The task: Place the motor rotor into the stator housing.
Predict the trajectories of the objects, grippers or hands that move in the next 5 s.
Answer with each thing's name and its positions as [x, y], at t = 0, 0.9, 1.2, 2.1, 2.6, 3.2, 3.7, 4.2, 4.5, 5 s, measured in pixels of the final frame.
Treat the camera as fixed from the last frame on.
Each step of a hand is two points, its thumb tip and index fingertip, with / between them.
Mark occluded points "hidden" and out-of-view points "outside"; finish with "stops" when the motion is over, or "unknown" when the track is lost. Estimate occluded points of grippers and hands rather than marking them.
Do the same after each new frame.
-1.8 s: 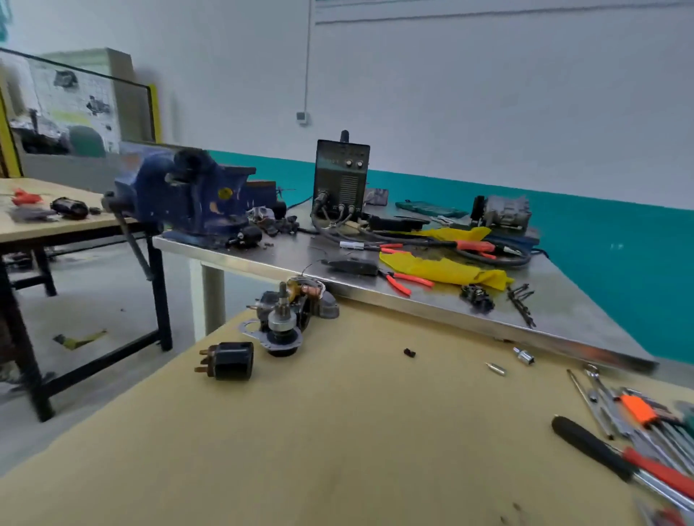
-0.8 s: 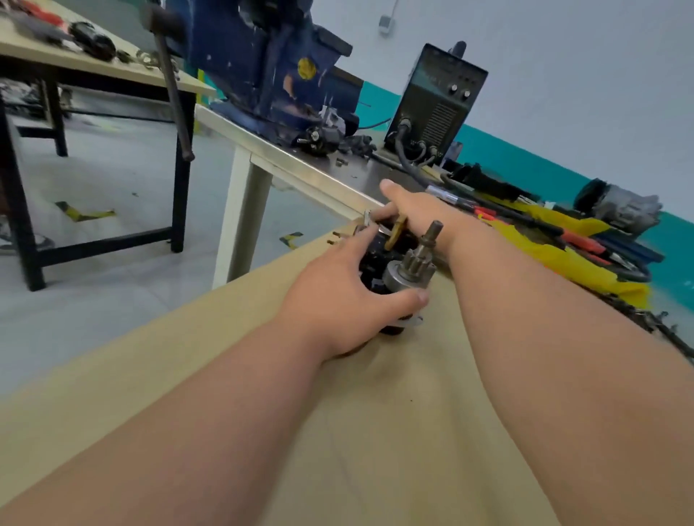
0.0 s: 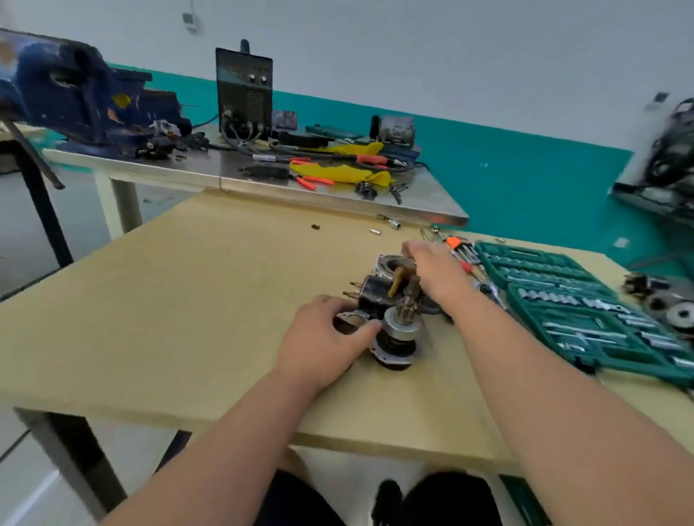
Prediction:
pinion drive shaft with silver mounting plate: [399, 329] [421, 323] [441, 310] [289, 242] [296, 253] [282, 249] [300, 257] [321, 265] [318, 265] [291, 249]
small black solenoid with copper terminals: [349, 322] [326, 299] [339, 307] [339, 318] stops
large black cylindrical stator housing: [378, 295] [399, 294] [399, 294] [399, 294] [399, 294] [399, 294] [399, 294] [395, 321] [406, 328] [401, 322]
grey cast aluminium end housing: [393, 267] [404, 260] [404, 260] [389, 256] [339, 240] [322, 200] stops
yellow fork lever with copper spring plunger: [399, 278] [369, 268] stops
left hand: [380, 322]/[363, 307] [329, 305]/[324, 269] [330, 288]/[328, 268] [291, 220]/[300, 227] [299, 227]/[305, 238] [283, 224]/[292, 234] [308, 231]/[319, 245] [326, 239]/[339, 253] [322, 236]/[335, 247] [297, 221]/[305, 233]
right hand: [409, 240]/[400, 248] [408, 320]/[425, 295] [426, 301]/[442, 285] [378, 265]/[397, 257] [338, 251]/[347, 236] [402, 223]/[400, 231] [387, 264]/[403, 241] [394, 264]/[415, 248] [376, 257]/[395, 241] [311, 265]/[300, 261]

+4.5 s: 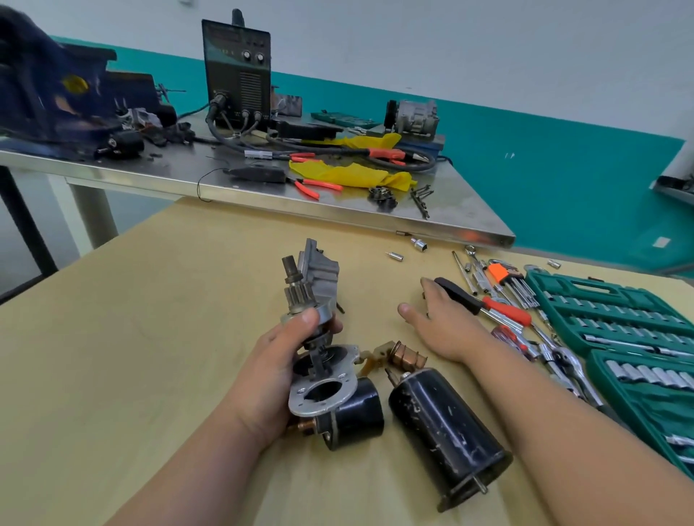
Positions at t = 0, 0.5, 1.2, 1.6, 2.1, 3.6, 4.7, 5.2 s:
pinion drive shaft with silver mounting plate: [313, 346] [272, 315] [255, 328] [377, 409] [316, 366] outside [460, 502] [457, 506]
small black solenoid with copper terminals: [350, 415] [350, 415] [350, 415] [350, 415] [426, 451] outside outside outside
large black cylindrical stator housing: [446, 434] [442, 435] [425, 424] [470, 404] [491, 402] stops
left hand: [318, 313]/[339, 319] [277, 284]/[294, 293] [251, 300]/[276, 304] [390, 376]/[383, 367] [325, 318]/[313, 326] outside/[423, 524] [460, 454]/[420, 417] [305, 301]/[291, 295]
right hand: [398, 304]/[421, 275] [307, 319]/[292, 312] [394, 472]/[393, 364] [482, 382]/[484, 344] [421, 507]/[431, 405] outside outside/[522, 488] outside/[530, 495]

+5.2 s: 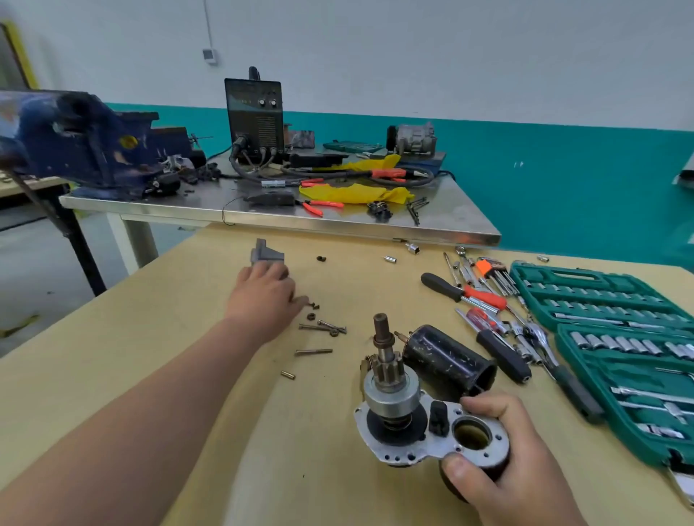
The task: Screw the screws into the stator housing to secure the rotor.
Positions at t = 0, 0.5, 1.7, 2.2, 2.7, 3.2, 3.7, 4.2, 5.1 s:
pinion drive shaft with silver mounting plate: [396, 410] [391, 410] [377, 447] [350, 376] [337, 383] [400, 478] [403, 476] [409, 473] [407, 462]
small black solenoid with copper terminals: [473, 461] [471, 448] [460, 480] [479, 475] [470, 478] [468, 474] [472, 470] [473, 460] [475, 460]
small dark screw: [308, 304] [306, 287] hidden hidden hidden [432, 464] [442, 471] [446, 459] [446, 459]
left hand: [304, 293]/[294, 290] [306, 283]/[303, 281] [432, 351]/[417, 357] [437, 402]/[450, 401] [431, 400]/[447, 398] [430, 396]/[421, 390] [447, 403]/[429, 400] [446, 393]/[434, 391] [462, 403]/[449, 400]
right hand: [447, 477]/[454, 407] [439, 483]/[441, 403] [412, 496]/[435, 426] [420, 478]/[442, 420] [417, 488]/[441, 423] [425, 490]/[445, 424] [427, 485]/[449, 421] [426, 470]/[454, 414] [424, 468]/[454, 412]

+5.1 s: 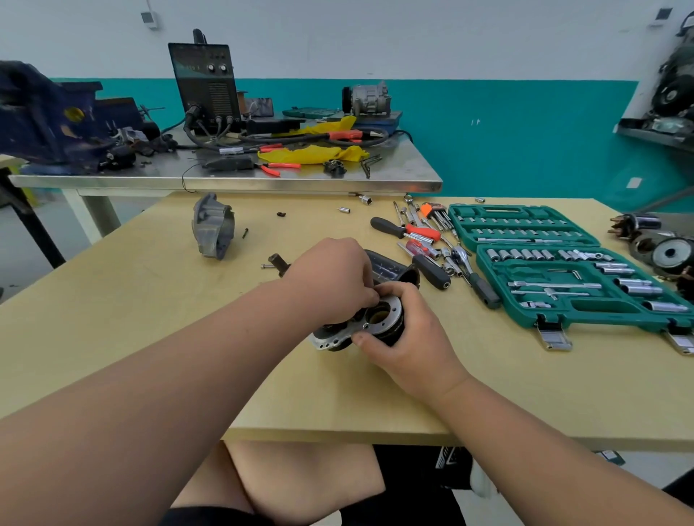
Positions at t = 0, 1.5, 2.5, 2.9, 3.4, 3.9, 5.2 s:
small dark screw: [365, 325] [355, 336] [360, 336] stops
left hand: [379, 290]/[372, 291] [368, 301]/[360, 308] [373, 297]/[369, 301] [369, 295]/[360, 303] [365, 299]/[356, 306] [370, 298]/[367, 299] [375, 296]/[364, 300]
right hand: [350, 334]/[370, 292] [337, 350]/[363, 291] [343, 344]/[370, 304] stops

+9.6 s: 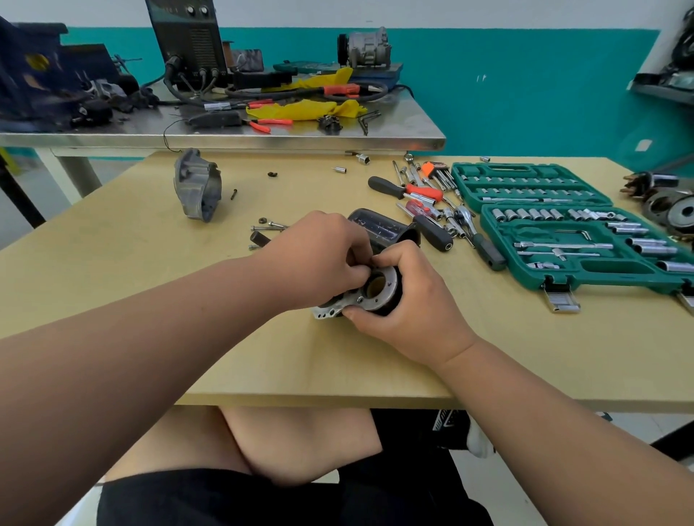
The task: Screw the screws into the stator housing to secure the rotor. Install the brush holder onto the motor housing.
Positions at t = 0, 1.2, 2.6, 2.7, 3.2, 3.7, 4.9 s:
pinion drive shaft with silver mounting plate: [335, 304] [322, 305] [322, 305] [322, 305] [322, 305] [315, 307] [333, 263]
small black solenoid with copper terminals: [384, 293] [291, 189] [205, 231] [205, 232] [202, 233] [294, 219] [276, 224]
left hand: [366, 263]/[370, 263] [293, 183]/[320, 169] [202, 198]/[215, 194] [201, 199]/[214, 195] [200, 197]/[212, 195] [285, 182]/[295, 196] [262, 191]/[267, 208]
right hand: [343, 308]/[371, 265] [266, 216]/[259, 138] [291, 226]/[286, 225] [290, 230]/[287, 227] [293, 186]/[286, 194] [387, 242]/[372, 235] [316, 213]/[319, 227]

